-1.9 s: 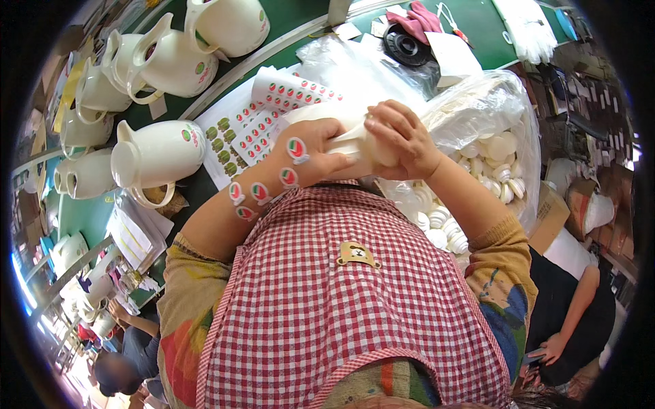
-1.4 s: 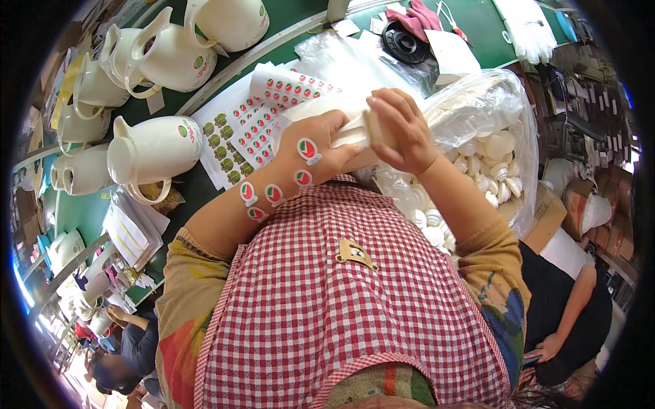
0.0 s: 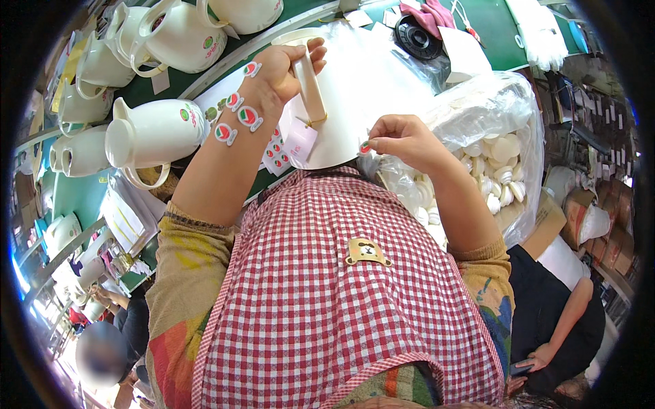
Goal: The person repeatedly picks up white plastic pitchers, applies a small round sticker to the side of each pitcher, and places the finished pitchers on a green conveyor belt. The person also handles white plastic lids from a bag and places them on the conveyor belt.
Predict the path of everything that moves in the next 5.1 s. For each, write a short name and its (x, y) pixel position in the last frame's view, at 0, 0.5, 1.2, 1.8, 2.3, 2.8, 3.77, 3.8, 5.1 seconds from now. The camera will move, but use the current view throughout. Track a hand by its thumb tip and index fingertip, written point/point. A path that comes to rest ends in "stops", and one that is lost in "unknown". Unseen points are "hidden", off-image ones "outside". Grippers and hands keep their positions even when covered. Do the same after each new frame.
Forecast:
white plastic pitcher: (327, 107) (326, 110) (323, 108) (309, 14) outside outside outside stops
white plastic pitcher: (246, 10) (246, 10) (246, 10) (246, 10) (246, 10) (246, 10) (246, 10) (246, 10) (338, 56)
white plastic lid: (299, 39) (315, 42) (314, 41) outside outside outside outside outside hidden
round red-green sticker: (365, 147) (338, 142) (332, 135) (303, 80) hidden hidden hidden hidden hidden
round red-green sticker: (251, 69) (288, 60) (289, 64) (183, 62) outside outside hidden hidden hidden
round red-green sticker: (233, 101) (268, 86) (271, 90) (152, 95) outside hidden hidden hidden hidden
round red-green sticker: (249, 118) (283, 104) (286, 108) hidden hidden hidden hidden hidden hidden
left hand: (303, 46)/(315, 42) (326, 48)/(338, 45) (326, 48)/(338, 47) (302, 19)/(310, 10) unknown
right hand: (370, 143)/(369, 143) (341, 138)/(342, 136) (335, 130)/(345, 112) (395, 123)/(398, 119) (399, 116)/(400, 110) (412, 131)/(413, 124) (424, 132)/(424, 126) (423, 132)/(424, 126) (482, 154)/(479, 119)

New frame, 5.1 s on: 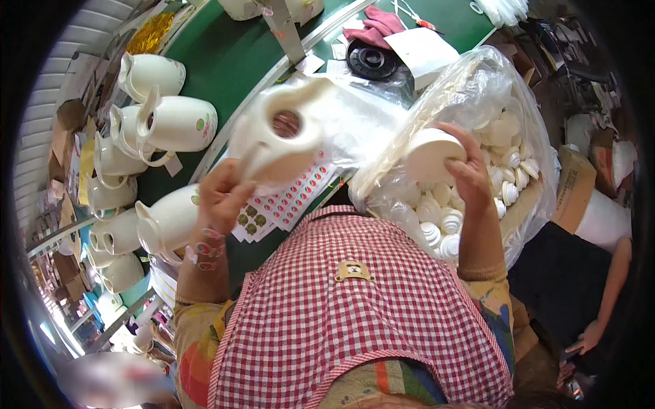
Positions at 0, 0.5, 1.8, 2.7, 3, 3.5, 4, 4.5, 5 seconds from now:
white plastic pitcher: (278, 133) (323, 174) (313, 178) stops
white plastic lid: (434, 154) (375, 166) (372, 174) (373, 152) (369, 158) (375, 164) (367, 163) (371, 163) (381, 162)
round red-green sticker: hidden (276, 235) (269, 217) (281, 224) (278, 226) (281, 227) (272, 223) (278, 223) (282, 225)
round red-green sticker: hidden (259, 247) (252, 230) (263, 238) (259, 239) (262, 240) (255, 237) (260, 237) (263, 238)
left hand: (249, 179)/(248, 170) (323, 209)/(326, 193) (320, 205)/(317, 195) (330, 198)/(330, 183) (327, 201)/(328, 187) (329, 205)/(327, 192) (321, 200)/(325, 180) (323, 202)/(324, 188) (331, 205)/(327, 191)
right hand: (449, 165)/(439, 128) (371, 177)/(374, 128) (390, 197)/(351, 184) (369, 182)/(368, 118) (375, 188)/(353, 135) (382, 191)/(352, 143) (382, 189)/(346, 143) (389, 184)/(346, 166) (380, 193)/(369, 129)

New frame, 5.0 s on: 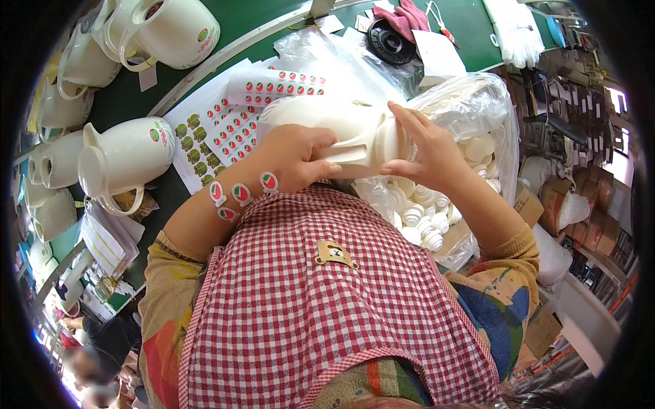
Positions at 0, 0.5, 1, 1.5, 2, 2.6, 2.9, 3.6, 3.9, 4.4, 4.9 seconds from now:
white plastic pitcher: (325, 135) (327, 133) (325, 134) (324, 127) (323, 129) (322, 129) (319, 119) (328, 107) (332, 124) (307, 123) (300, 117)
white plastic lid: (395, 140) (392, 136) (393, 132) (385, 121) (389, 125) (383, 120) (379, 94) (383, 80) (367, 53) (301, 54) (292, 52)
round red-green sticker: (269, 181) (270, 181) (272, 184) (265, 182) (265, 186) (260, 181) (295, 178) (310, 181) (399, 141) (323, 165) (309, 145)
round red-green sticker: (242, 192) (242, 194) (245, 197) (240, 198) (240, 199) (236, 197) (265, 196) (272, 178) (248, 173) (241, 125) (260, 125)
round red-green sticker: hidden hidden hidden hidden hidden hidden hidden hidden hidden (255, 145) (271, 145)
left hand: (336, 169)/(329, 154) (336, 163)/(330, 149) (332, 164)/(331, 145) (325, 157)/(326, 139) (328, 161)/(330, 142) (327, 157)/(329, 138) (350, 146)/(343, 128) (358, 138)/(361, 128) (327, 100)/(330, 115) (309, 64)/(315, 73) (316, 66)/(319, 73)
right hand: (385, 170)/(393, 105) (389, 165)/(398, 103) (388, 149)/(405, 90) (412, 119)/(413, 89) (386, 144)/(396, 86) (378, 143)/(380, 89) (367, 98)/(378, 65) (323, 185)/(325, 176) (406, 146)/(407, 142) (326, 163)/(328, 167) (314, 144)/(317, 145)

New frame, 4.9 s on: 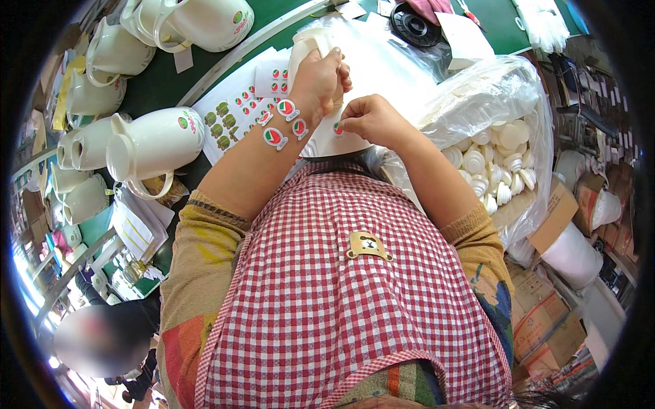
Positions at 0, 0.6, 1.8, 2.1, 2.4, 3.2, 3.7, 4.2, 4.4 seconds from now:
white plastic pitcher: (327, 100) (328, 99) outside outside outside hidden hidden hidden hidden
white plastic pitcher: (213, 18) (213, 18) (213, 18) (213, 18) (209, 14) (338, 113) stops
white plastic lid: (313, 36) (313, 35) outside hidden hidden hidden hidden hidden hidden
white plastic lid: hidden hidden hidden hidden hidden (392, 85) (399, 106) stops
round red-green sticker: (287, 108) (285, 110) hidden hidden hidden (245, 175) (254, 175) (261, 180) (261, 180)
left hand: (338, 48)/(343, 55) (339, 50)/(344, 57) outside (155, 19)/(148, 14) (167, 35)/(164, 33) (332, 118)/(321, 110) (346, 135)/(327, 122) (352, 137)/(336, 122) (351, 135)/(334, 121)
right hand: (342, 126)/(345, 127) (339, 130)/(363, 125) (438, 142)/(437, 143) (462, 164)/(463, 164) (415, 193)/(428, 184) (382, 112)/(409, 80) (401, 140)/(388, 72) (397, 122)/(408, 67) (413, 101)/(422, 71)

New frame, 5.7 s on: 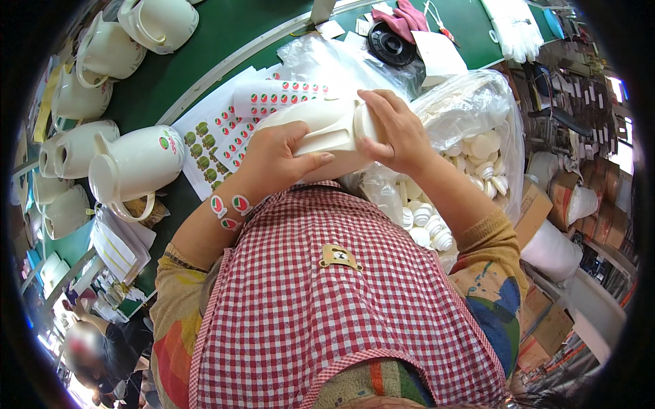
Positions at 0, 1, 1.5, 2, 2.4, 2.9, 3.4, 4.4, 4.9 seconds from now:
white plastic pitcher: (315, 138) (332, 118) (308, 141) (306, 136) (306, 137) (303, 140) outside outside outside
white plastic pitcher: outside outside outside outside outside outside outside outside (262, 29)
white plastic lid: (368, 125) (382, 101) (297, 68) (296, 72) (296, 73) (296, 77) outside outside hidden
round red-green sticker: (241, 203) (271, 196) (341, 169) (320, 174) (315, 163) (310, 167) hidden hidden hidden
round red-green sticker: hidden hidden (247, 152) (265, 141) (269, 144) (246, 148) hidden hidden hidden
left hand: (327, 161)/(313, 146) (353, 129)/(339, 118) (305, 74)/(311, 75) (311, 78)/(317, 79) (314, 79)/(320, 79) (319, 103)/(320, 103) outside outside (229, 29)/(233, 43)
right hand: (360, 144)/(362, 94) (283, 193)/(277, 183) (348, 162)/(345, 163) (324, 170)/(325, 172) (317, 160)/(324, 157) (327, 183)/(341, 167) (369, 165)/(373, 165) (376, 217)/(383, 202) (472, 167)/(477, 143)

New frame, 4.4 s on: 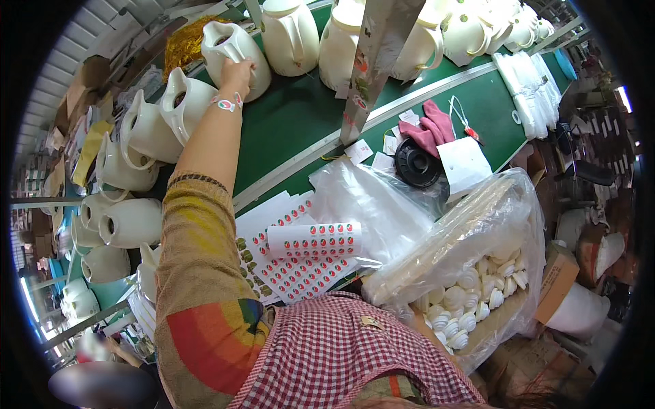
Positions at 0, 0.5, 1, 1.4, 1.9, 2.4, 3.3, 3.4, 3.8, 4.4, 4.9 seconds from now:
white plastic pitcher: (237, 61) (288, 195) (346, 299) (348, 305) (343, 312) (342, 311) (343, 309) (348, 307) (351, 302) (351, 286) (347, 265)
white plastic lid: hidden (479, 275) (388, 279) (399, 291) (400, 293) (396, 294) (398, 283) (400, 279) (402, 269) (377, 212) (352, 195)
left hand: (246, 58)/(238, 59) (259, 210)/(264, 214) (334, 309)/(341, 296) (345, 312)/(346, 303) (345, 320)/(349, 313) (341, 312)/(348, 307) (356, 308)/(352, 298) (355, 310)/(351, 299) (366, 312)/(362, 302) (375, 241)/(376, 242) (366, 210)/(367, 214)
right hand: (399, 320)/(406, 305) (481, 295)/(489, 268) (381, 301)/(402, 266) (397, 313)/(391, 267) (399, 311)/(383, 297) (397, 309)/(378, 299) (398, 299)/(400, 252) (397, 295)/(404, 243) (390, 286)/(402, 241) (368, 317)/(365, 301) (334, 308)/(330, 306)

